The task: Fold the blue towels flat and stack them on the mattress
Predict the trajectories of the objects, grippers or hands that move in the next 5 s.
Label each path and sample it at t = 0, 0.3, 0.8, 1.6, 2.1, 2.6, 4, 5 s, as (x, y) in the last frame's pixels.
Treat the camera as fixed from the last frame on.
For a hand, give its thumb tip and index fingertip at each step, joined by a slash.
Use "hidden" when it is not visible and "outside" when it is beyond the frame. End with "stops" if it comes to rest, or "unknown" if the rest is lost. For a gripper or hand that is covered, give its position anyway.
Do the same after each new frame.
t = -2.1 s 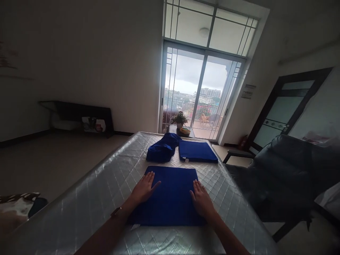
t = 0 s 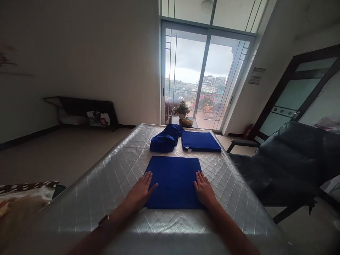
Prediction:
left hand: (158, 185)/(153, 174) (155, 187)/(152, 175) (200, 204)/(200, 184) (169, 196)/(165, 182) (156, 197)/(152, 182) (156, 200)/(153, 181) (185, 183)/(182, 172) (159, 180)/(154, 170)
right hand: (195, 182)/(197, 173) (194, 188)/(196, 178) (196, 198)/(195, 186) (196, 196)/(198, 184) (196, 196)/(198, 184) (190, 182)/(192, 172) (193, 180)/(195, 172) (193, 179)/(196, 171)

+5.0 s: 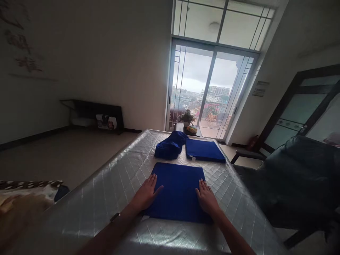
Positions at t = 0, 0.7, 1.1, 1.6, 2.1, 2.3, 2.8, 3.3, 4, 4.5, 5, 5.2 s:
left hand: (162, 187)/(157, 177) (168, 188)/(161, 177) (201, 185)/(198, 175) (191, 181)/(186, 172) (169, 175)/(164, 167) (166, 173)/(159, 166) (165, 173)/(159, 166) (164, 172)/(158, 166) (203, 174)/(201, 168) (192, 174)/(189, 167) (180, 172)/(177, 166) (176, 172)/(173, 165)
right hand: (196, 189)/(199, 181) (195, 179)/(198, 173) stops

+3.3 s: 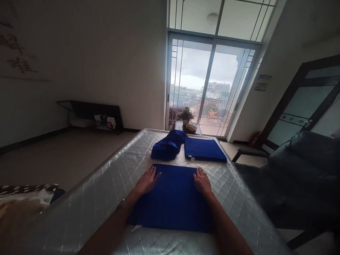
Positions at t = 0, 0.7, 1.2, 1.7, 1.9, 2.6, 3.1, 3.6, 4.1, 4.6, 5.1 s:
left hand: (160, 174)/(155, 168) (202, 176)/(201, 169) (191, 176)/(187, 168) (178, 175)/(175, 167) (174, 174)/(171, 167) (164, 171)/(159, 165) (164, 171)/(159, 165) (164, 171)/(158, 164) (199, 182)/(196, 173) (188, 177)/(184, 169) (175, 177)/(171, 168)

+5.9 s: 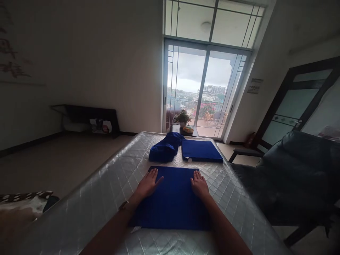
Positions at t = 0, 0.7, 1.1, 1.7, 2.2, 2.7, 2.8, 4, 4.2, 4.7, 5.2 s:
right hand: (192, 179)/(195, 172) (192, 185)/(195, 177) (192, 185)/(195, 177) (193, 189)/(194, 178) unknown

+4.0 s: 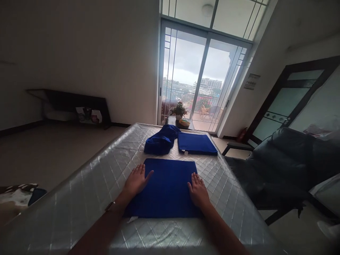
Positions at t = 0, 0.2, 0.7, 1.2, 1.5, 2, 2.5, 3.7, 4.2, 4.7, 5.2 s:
left hand: (153, 172)/(145, 165) (165, 179)/(161, 169) (195, 186)/(193, 175) (161, 186)/(157, 175) (154, 186)/(149, 175) (154, 186)/(150, 175) (183, 198)/(183, 183) (147, 205)/(145, 187) (186, 222)/(187, 198) (175, 216)/(177, 196) unknown

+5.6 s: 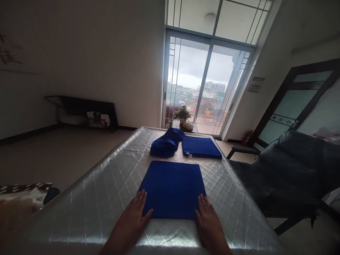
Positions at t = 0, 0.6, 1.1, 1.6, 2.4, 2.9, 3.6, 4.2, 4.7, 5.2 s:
left hand: (151, 211)/(149, 192) (152, 210)/(146, 193) (198, 200)/(197, 185) (189, 193)/(185, 181) (160, 187)/(155, 176) (160, 187)/(156, 177) (158, 187)/(154, 176) (199, 175)/(198, 169) (193, 172)/(189, 165) (180, 170)/(175, 163)
right hand: (197, 211)/(198, 198) (194, 188)/(196, 179) (195, 190)/(196, 181) (195, 189)/(197, 180) (195, 189)/(197, 180) (193, 174)/(195, 167) (192, 170)/(195, 164) stops

